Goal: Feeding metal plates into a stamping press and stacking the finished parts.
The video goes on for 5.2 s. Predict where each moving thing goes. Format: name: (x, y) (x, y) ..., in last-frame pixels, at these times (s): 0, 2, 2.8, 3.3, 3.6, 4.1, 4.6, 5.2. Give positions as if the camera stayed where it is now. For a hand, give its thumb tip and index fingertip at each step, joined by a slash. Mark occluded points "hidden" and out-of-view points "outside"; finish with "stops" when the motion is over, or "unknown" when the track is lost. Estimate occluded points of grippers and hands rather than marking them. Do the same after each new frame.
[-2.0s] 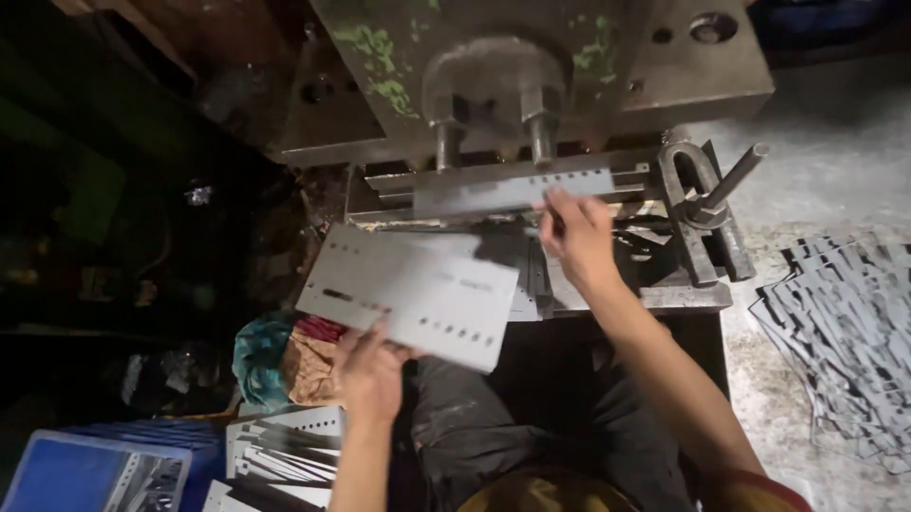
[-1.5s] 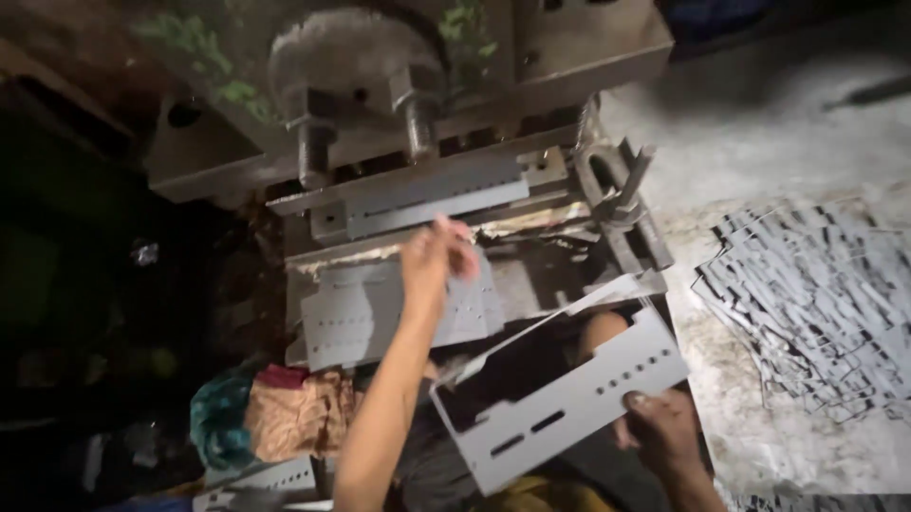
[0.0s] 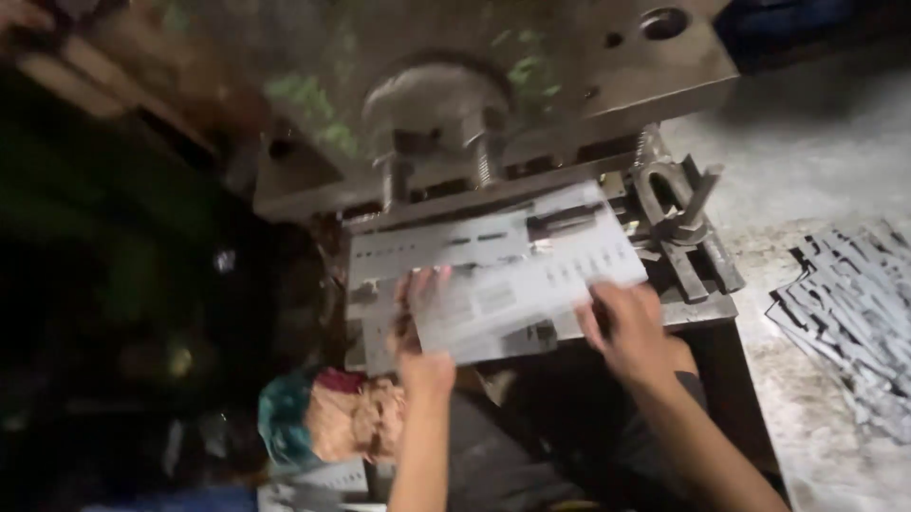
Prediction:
grey slotted metal plate: (438, 252) (869, 270) hidden hidden hidden hidden hidden hidden
grey slotted metal plate: (527, 280) (467, 211) (493, 214) hidden hidden hidden hidden hidden
grey slotted metal plate: hidden (434, 309) (465, 294) (407, 296) (468, 266) (465, 208) (465, 208) (564, 355)
grey slotted metal plate: hidden hidden hidden hidden (427, 332) (453, 303) (412, 340) (463, 199)
left hand: (425, 327)/(409, 282) (486, 328)/(465, 279) (470, 362)/(457, 314) (374, 343)/(368, 326) (455, 295)/(460, 292) (498, 331)/(483, 280) (391, 369)/(389, 355) (438, 225)/(462, 226)
right hand: (597, 281)/(585, 315) (909, 389)/(879, 389) (565, 240)/(548, 263) (791, 385)/(774, 390) (631, 368)/(617, 354) (630, 383)/(614, 377) (555, 297)/(540, 291) (636, 351)/(623, 379)

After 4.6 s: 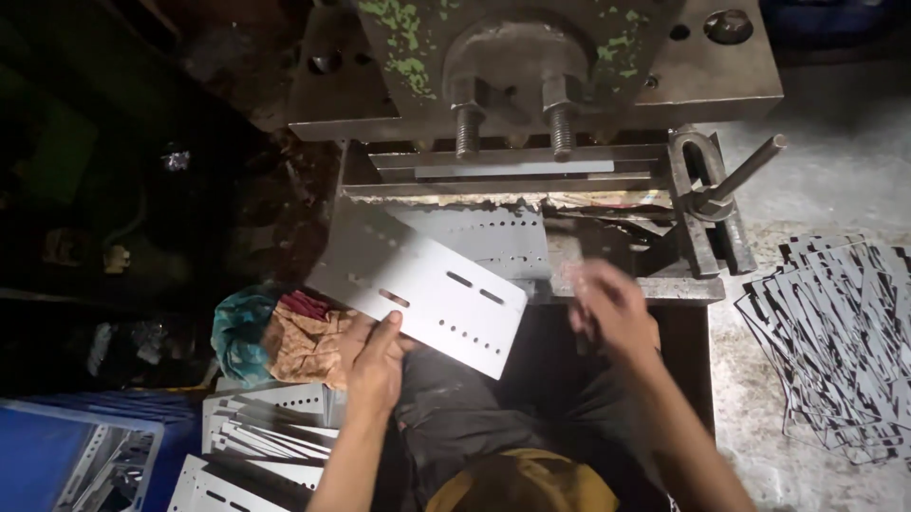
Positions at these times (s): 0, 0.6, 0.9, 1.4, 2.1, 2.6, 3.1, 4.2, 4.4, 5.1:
grey slotted metal plate: (512, 168) (578, 342) (579, 376) (465, 289) (524, 167) (524, 167) (524, 167) hidden hidden hidden
grey slotted metal plate: (420, 289) (514, 153) (517, 163) (517, 163) (563, 386) (581, 379) (495, 309) (516, 170) (516, 170) hidden
grey slotted metal plate: (477, 242) (477, 242) (477, 242) (477, 242) (477, 242) (477, 242) (477, 242) (447, 235) (398, 262) (547, 179)
left hand: (392, 313)/(391, 298) (479, 175)/(500, 182) (559, 278)/(583, 299) (422, 316)/(436, 285) (462, 189)/(486, 189) (552, 318)/(584, 321) (453, 317)/(465, 283) (385, 299)/(409, 270) (353, 292)/(407, 264) (508, 189)/(522, 199)
right hand: (579, 282)/(563, 271) (648, 355)/(626, 379) (653, 356)/(630, 362) (573, 172)/(550, 179) (647, 396)/(637, 436) (663, 357)/(638, 362) (589, 195)/(573, 191) (598, 316)/(593, 294) (584, 178)/(565, 180) (857, 444)/(839, 432)

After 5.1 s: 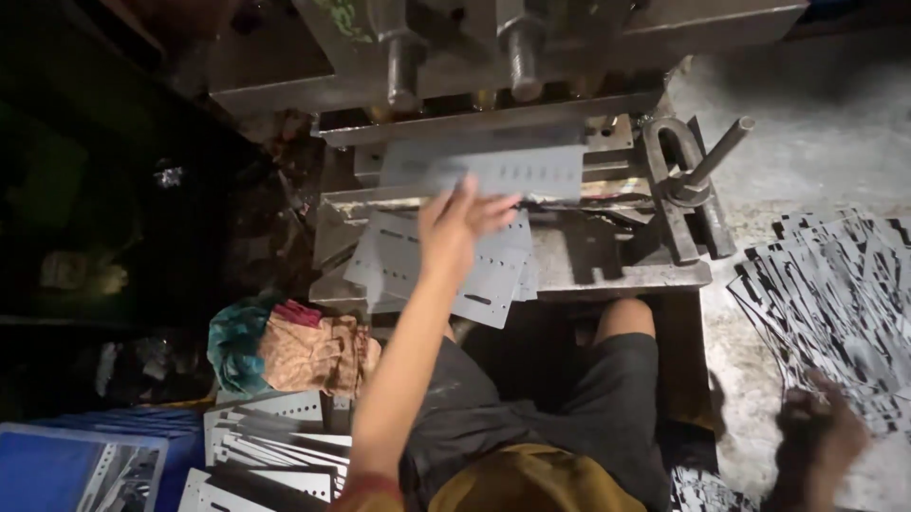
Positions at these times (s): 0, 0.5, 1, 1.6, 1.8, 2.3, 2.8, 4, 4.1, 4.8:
grey slotted metal plate: (484, 171) (458, 157) (458, 157) (555, 343) (553, 352) (464, 308) (453, 149) (558, 280) (598, 315) hidden
grey slotted metal plate: (441, 270) (410, 284) (368, 281) (460, 141) (473, 149) (473, 149) (535, 352) (473, 156) stops
grey slotted metal plate: hidden hidden (433, 238) (433, 238) (433, 238) (433, 238) (433, 238) (433, 238) (433, 238) (305, 297)
left hand: (456, 183)/(474, 191) (405, 324)/(438, 275) (368, 325)/(372, 305) (453, 168)/(470, 174) (489, 212)/(514, 221) (408, 317)/(425, 287) (423, 171)/(442, 169) (417, 189)/(444, 179) (441, 175)/(462, 179) (323, 342)/(324, 336)
right hand: (828, 386)/(812, 377) (638, 332)/(627, 323) (534, 238)/(519, 231) (633, 351)/(621, 363) (627, 354)/(612, 354) (538, 194)/(525, 188) (624, 320)/(608, 338) (669, 306)/(668, 309) (719, 346)/(736, 337) (551, 226)/(535, 205)

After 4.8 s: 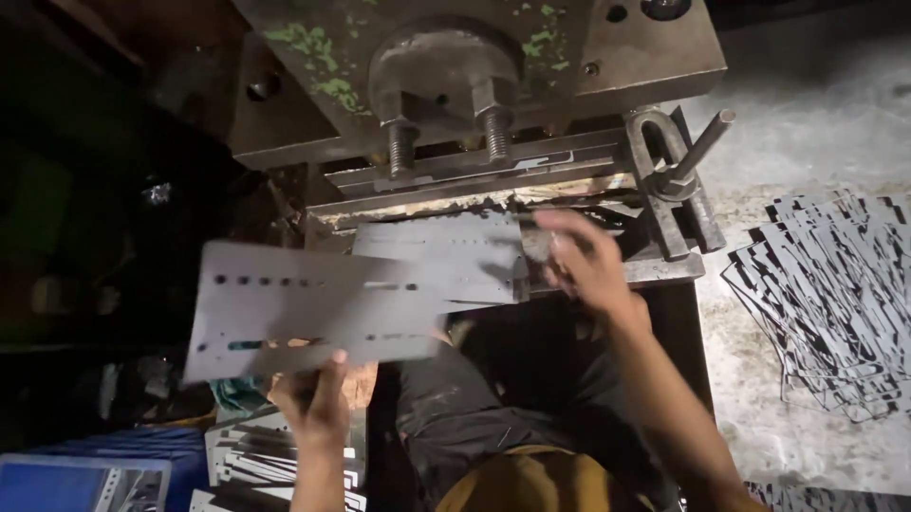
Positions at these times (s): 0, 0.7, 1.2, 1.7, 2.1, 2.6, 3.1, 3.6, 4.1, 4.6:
grey slotted metal plate: (313, 313) (463, 177) (479, 175) (547, 269) (577, 388) (444, 323) (473, 173) (470, 180) (492, 178) hidden
grey slotted metal plate: (448, 256) (448, 256) (393, 294) (426, 211) (468, 165) (468, 165) (546, 325) (552, 388) (435, 287) (476, 170)
left hand: (330, 356)/(331, 350) (457, 199)/(480, 215) (334, 341)/(338, 321) (405, 251)/(414, 237) (505, 253)/(534, 265) (398, 343)/(408, 310) (444, 194)/(459, 189) (507, 358)/(543, 341) (389, 317)/(390, 282) (468, 208)/(470, 205)

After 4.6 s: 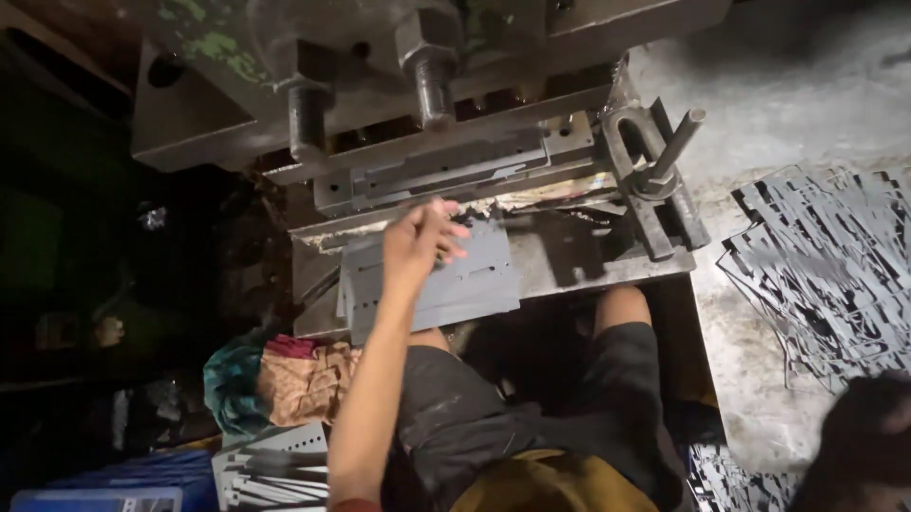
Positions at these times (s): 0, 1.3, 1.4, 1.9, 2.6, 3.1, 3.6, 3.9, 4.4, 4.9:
grey slotted metal plate: (430, 274) (457, 177) (449, 178) (449, 178) (635, 346) (616, 336) (632, 338) (630, 342) (575, 363) (534, 355)
grey slotted metal plate: hidden (432, 284) (432, 284) (433, 275) (438, 261) (440, 271) (428, 261) (378, 262) (449, 164) (449, 164)
left hand: (443, 208)/(447, 203) (457, 199)/(468, 206) (469, 260)/(449, 223) (448, 322)/(443, 280) (445, 288)/(445, 255) (470, 314)/(455, 259) (421, 316)/(423, 267) (371, 295)/(380, 301) (499, 241)/(532, 249) (483, 347)/(510, 321)
right hand: outside/(893, 358) (879, 342)/(830, 344) (899, 341)/(841, 341) (584, 286)/(567, 289) (724, 352)/(704, 365) (691, 362)/(674, 372) (715, 366)/(693, 383) (712, 366)/(693, 382) (660, 367)/(648, 379) (592, 291)/(583, 285)

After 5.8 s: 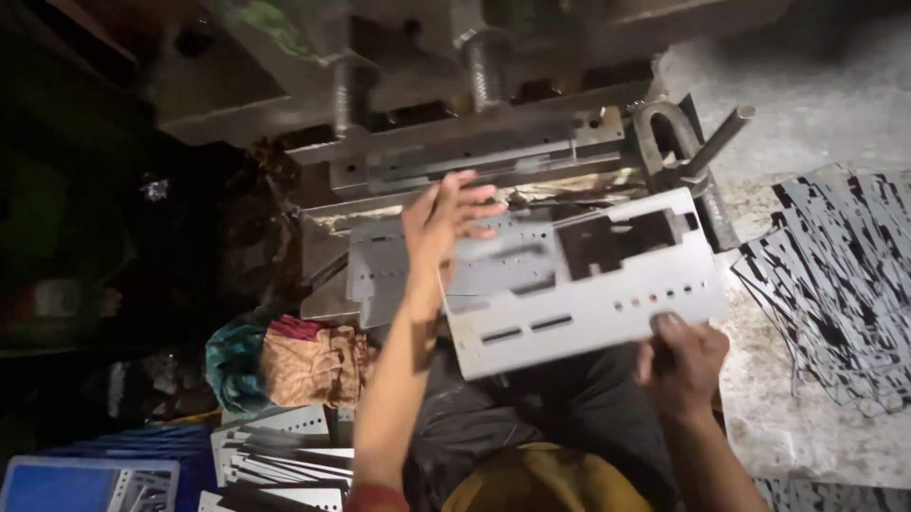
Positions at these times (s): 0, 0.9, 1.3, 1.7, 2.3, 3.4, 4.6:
grey slotted metal plate: (470, 156) (470, 157) (617, 306) (889, 237) hidden hidden hidden
grey slotted metal plate: (576, 287) (419, 301) (478, 151) (483, 163) (472, 151) hidden hidden
grey slotted metal plate: (448, 259) (448, 259) (448, 259) (457, 259) (370, 287) (470, 146) (492, 324)
grey slotted metal plate: hidden hidden hidden hidden (494, 275) (358, 323) (470, 148)
left hand: (446, 184)/(465, 176) (394, 340)/(391, 295) (448, 162)/(478, 166) (473, 296)/(465, 254) (350, 331)/(349, 313) (330, 358)/(325, 337) (443, 335)/(458, 296)
right hand: (662, 315)/(648, 340) (518, 160)/(497, 168) (730, 341)/(738, 347) (873, 358)/(837, 357) (537, 157)/(521, 169) (533, 204)/(519, 187) (523, 229)/(517, 229)

